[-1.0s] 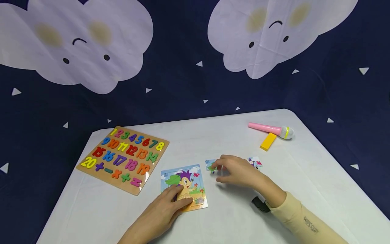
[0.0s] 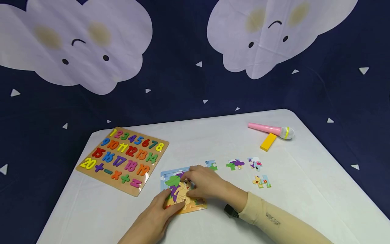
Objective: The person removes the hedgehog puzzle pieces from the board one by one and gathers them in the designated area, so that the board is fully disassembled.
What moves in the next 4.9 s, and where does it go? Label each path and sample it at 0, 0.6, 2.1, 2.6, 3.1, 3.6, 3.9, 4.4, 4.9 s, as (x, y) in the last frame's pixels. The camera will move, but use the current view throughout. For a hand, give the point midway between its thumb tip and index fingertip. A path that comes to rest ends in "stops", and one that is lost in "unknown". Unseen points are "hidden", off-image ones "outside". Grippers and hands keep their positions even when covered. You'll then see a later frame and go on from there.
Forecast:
jigsaw piece with hedgehog cheek and chest: (182, 188) (182, 187) (184, 188) (190, 187) (204, 183) (222, 182) (231, 179) (240, 182) (242, 183)
right hand: (185, 189) (182, 188) (184, 187) (191, 185) (206, 181) (224, 179) (233, 177) (241, 181) (242, 182)

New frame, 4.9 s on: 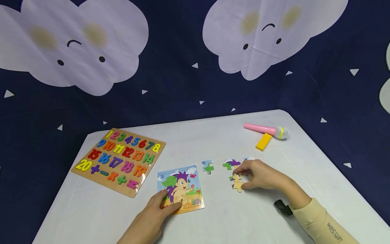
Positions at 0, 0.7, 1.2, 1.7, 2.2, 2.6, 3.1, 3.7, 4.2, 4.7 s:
left hand: (177, 213) (178, 214) (177, 213) (174, 210) (165, 197) stops
right hand: (238, 181) (239, 182) (238, 183) (234, 178) (213, 179) (194, 185) (180, 194) (172, 193) stops

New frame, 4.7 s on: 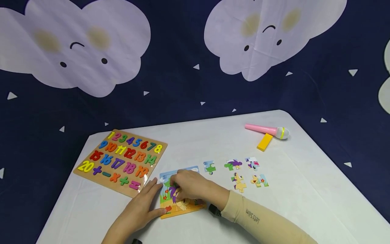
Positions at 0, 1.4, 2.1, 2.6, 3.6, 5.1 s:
jigsaw piece with purple spines and red flower: (169, 193) (170, 192) (173, 192) (183, 187) (211, 183) (214, 185)
right hand: (174, 196) (173, 195) (178, 192) (185, 190) (213, 184) (217, 187)

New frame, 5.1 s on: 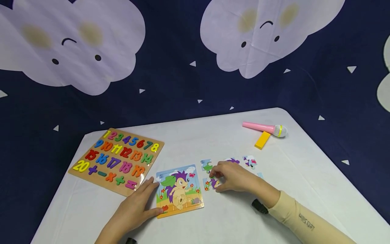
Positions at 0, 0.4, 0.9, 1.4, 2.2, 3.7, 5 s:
jigsaw corner piece with grey rock: (194, 201) (194, 201) (194, 201) (194, 201) (191, 201) (193, 198) (233, 187)
left hand: (163, 198) (163, 200) (173, 207) (178, 211) stops
right hand: (214, 186) (214, 185) (200, 193) (193, 198) (191, 198) (191, 201) (234, 187)

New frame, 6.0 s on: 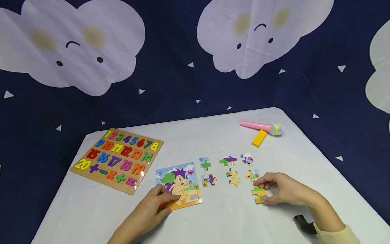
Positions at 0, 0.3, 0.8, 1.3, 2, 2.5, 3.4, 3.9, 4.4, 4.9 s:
left hand: (177, 206) (177, 206) (177, 206) (177, 206) (166, 206) (165, 210) stops
right hand: (259, 194) (261, 196) (261, 196) (261, 196) (234, 184) (199, 186) (178, 195) (177, 196) (177, 198) (177, 201)

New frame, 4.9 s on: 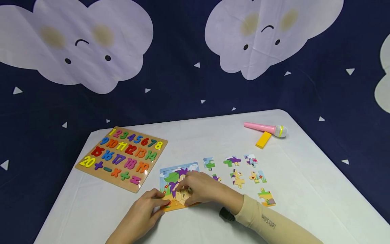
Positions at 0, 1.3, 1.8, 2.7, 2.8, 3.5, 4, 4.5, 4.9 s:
jigsaw piece with hedgehog belly and feet: (183, 197) (203, 185) (228, 184) (243, 198) (242, 198) (243, 199) (241, 202) (241, 202) hidden
left hand: (168, 209) (169, 209) (169, 209) (169, 210) (168, 210) (169, 210) (169, 210) (166, 203) (165, 201)
right hand: (181, 200) (204, 186) (229, 186) (242, 200) (242, 200) (243, 201) (229, 192) (204, 187) (183, 194)

